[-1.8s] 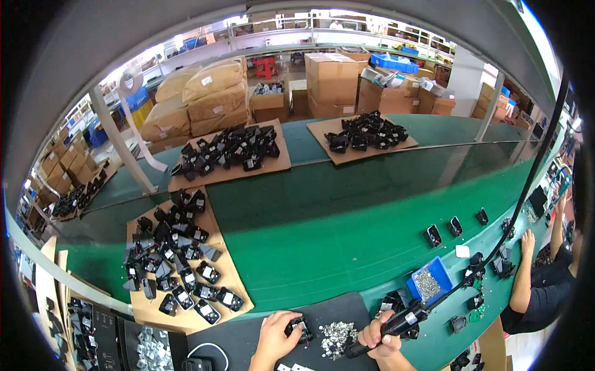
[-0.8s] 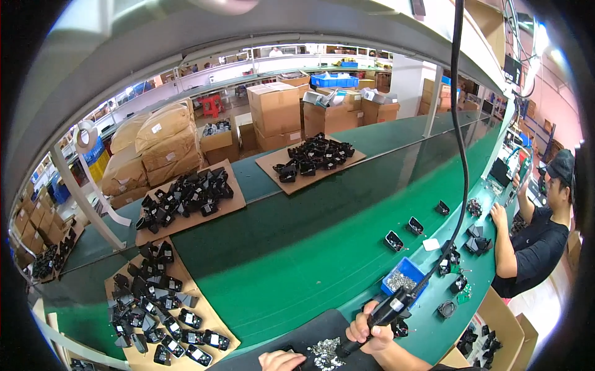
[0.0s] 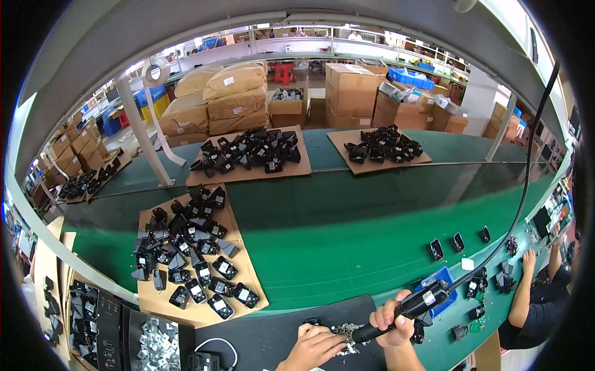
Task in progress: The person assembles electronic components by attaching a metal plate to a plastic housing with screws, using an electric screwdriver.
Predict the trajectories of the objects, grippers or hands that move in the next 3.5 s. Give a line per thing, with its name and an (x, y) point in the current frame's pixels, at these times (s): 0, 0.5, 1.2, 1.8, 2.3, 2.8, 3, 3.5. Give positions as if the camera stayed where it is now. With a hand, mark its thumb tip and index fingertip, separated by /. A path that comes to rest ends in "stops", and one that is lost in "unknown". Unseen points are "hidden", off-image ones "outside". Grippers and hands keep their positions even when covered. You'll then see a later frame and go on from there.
right hand: (399, 319)/(400, 296) (397, 322)/(398, 297) (401, 323)/(402, 297) (410, 319)/(412, 295) stops

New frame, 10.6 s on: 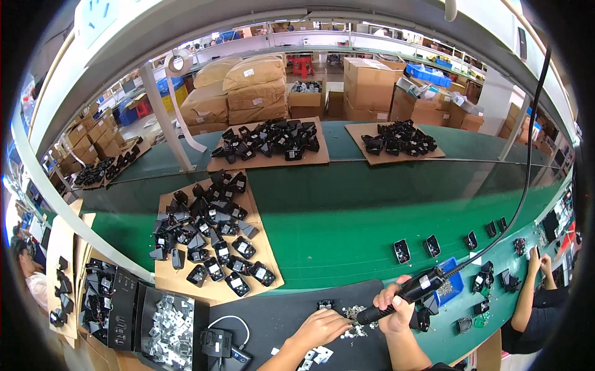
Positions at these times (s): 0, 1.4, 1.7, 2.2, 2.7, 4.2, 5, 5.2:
black electric screwdriver: (404, 296) (403, 296) (396, 293) (396, 296) (401, 295) (399, 303) (370, 294) (368, 294)
left hand: (349, 327)/(348, 323) (346, 329)/(345, 325) (340, 327)/(342, 325) (342, 328)/(340, 325) (347, 331)/(344, 328) (352, 340)/(349, 318) (335, 328)/(331, 296) (335, 328)/(332, 296)
right hand: (395, 298)/(401, 279) (388, 300)/(393, 282) (379, 297)/(384, 279) (378, 301)/(384, 282) (389, 301)/(395, 282) (400, 313)/(407, 287) (369, 301)/(386, 278) (366, 300)/(383, 277)

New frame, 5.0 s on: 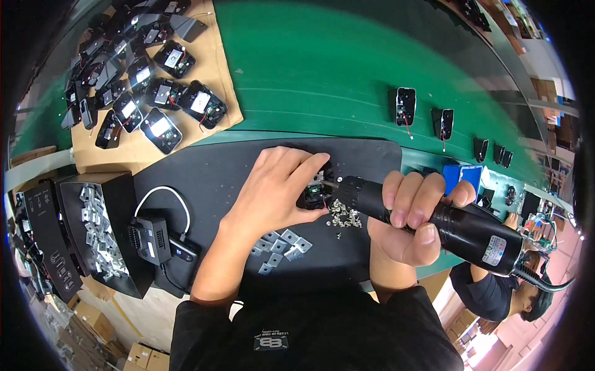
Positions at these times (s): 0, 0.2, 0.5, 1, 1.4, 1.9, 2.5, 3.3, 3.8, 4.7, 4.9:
black electric screwdriver: (428, 220) (423, 215) (416, 213) (419, 222) (455, 255) (443, 255) (433, 231) (441, 245) (443, 251) (439, 284) (445, 316)
black plastic housing: (315, 188) (317, 189) (317, 189) (312, 186) (159, 191) (121, 154) stops
black plastic housing: (404, 106) (404, 106) (404, 106) (404, 106) (404, 106) (404, 106) (404, 106) (404, 106) (356, 100) (295, 179) (299, 183)
small square metal plate: hidden hidden hidden hidden hidden hidden (265, 241) (345, 120) (364, 93) (298, 177) (299, 177)
left hand: (320, 210)/(325, 157) (320, 210)/(327, 157) (322, 210)/(328, 158) (321, 207)/(325, 158) (182, 207)/(136, 159) (207, 217)/(186, 194) (266, 246)/(258, 240) (341, 127)/(332, 118) (361, 98)/(358, 90) (304, 187)/(295, 141) (306, 223)/(304, 182)
right hand: (428, 243)/(463, 198) (423, 236)/(456, 191) (408, 227)/(443, 193) (381, 231)/(427, 202) (465, 276)/(485, 239) (452, 275)/(470, 240) (436, 264)/(469, 219) (444, 267)/(463, 230) (434, 268)/(442, 239) (438, 295)/(455, 265) (445, 328)/(470, 300)

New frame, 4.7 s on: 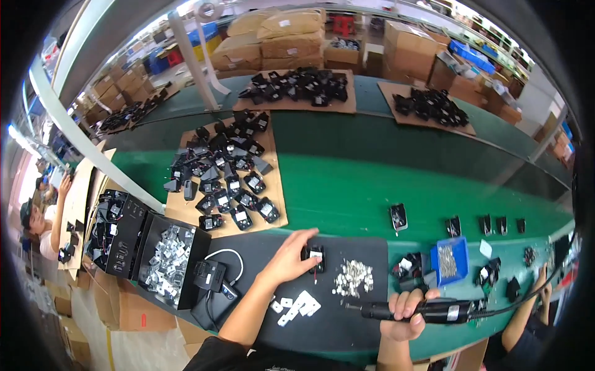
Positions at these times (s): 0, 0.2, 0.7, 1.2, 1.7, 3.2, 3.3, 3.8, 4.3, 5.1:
black electric screwdriver: (418, 312) (421, 325) (408, 323) (426, 274) (421, 295) (361, 243) (358, 242) (355, 242) (351, 237) (383, 262)
black plastic housing: (315, 258) (315, 254) (315, 254) (315, 254) (315, 254) (320, 265) (320, 266) (320, 266) (321, 268) (188, 210)
small square metal plate: (316, 255) (316, 251) (316, 251) (316, 251) (316, 251) (320, 262) (319, 263) (319, 262) (322, 263) (186, 210)
left hand: (319, 261)/(316, 234) (316, 276)/(314, 245) (343, 302)/(344, 291) (347, 293)/(352, 281) (345, 303)/(351, 292) (317, 286)/(322, 253) (317, 288)/(323, 255) (318, 284)/(322, 254) (320, 286)/(322, 252) (196, 216)/(177, 198)
right hand: (417, 319)/(431, 295) (424, 336)/(444, 308) (416, 338)/(441, 306) (444, 285)/(460, 258) (454, 306)/(458, 264) (364, 254)/(380, 225) (362, 251)/(377, 224) (356, 251)/(371, 227) (354, 250)/(364, 221) (395, 259)/(407, 240)

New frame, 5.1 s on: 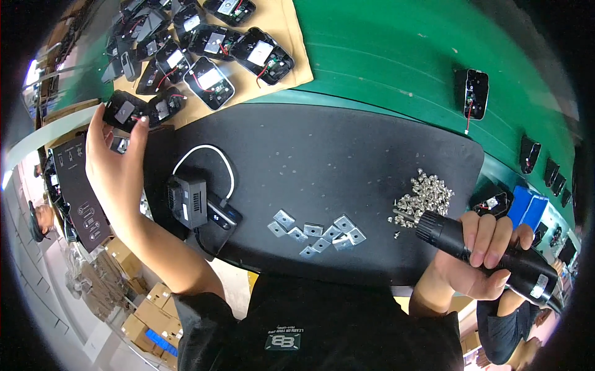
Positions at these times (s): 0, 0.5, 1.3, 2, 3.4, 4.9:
black electric screwdriver: (485, 255) (503, 246) (501, 279) (502, 277) (496, 287) (497, 315)
black plastic housing: (125, 111) (146, 114) (146, 114) hidden hidden hidden
black plastic housing: (473, 94) (473, 94) (473, 94) (422, 72) (387, 205) (384, 204)
small square metal plate: (125, 111) (144, 113) (144, 113) hidden hidden hidden
small square metal plate: hidden hidden (338, 203) (428, 67) (388, 201) (387, 203)
left hand: (137, 119)/(104, 107) (251, 212)/(236, 171) (340, 209)/(339, 202) (428, 69)/(427, 56) (373, 233)/(378, 201) (394, 237)/(400, 234)
right hand: (505, 286)/(529, 242) (525, 292)/(551, 239) (518, 311)/(540, 265) (494, 299)/(505, 264) (487, 298)/(503, 258) (483, 331)/(511, 292)

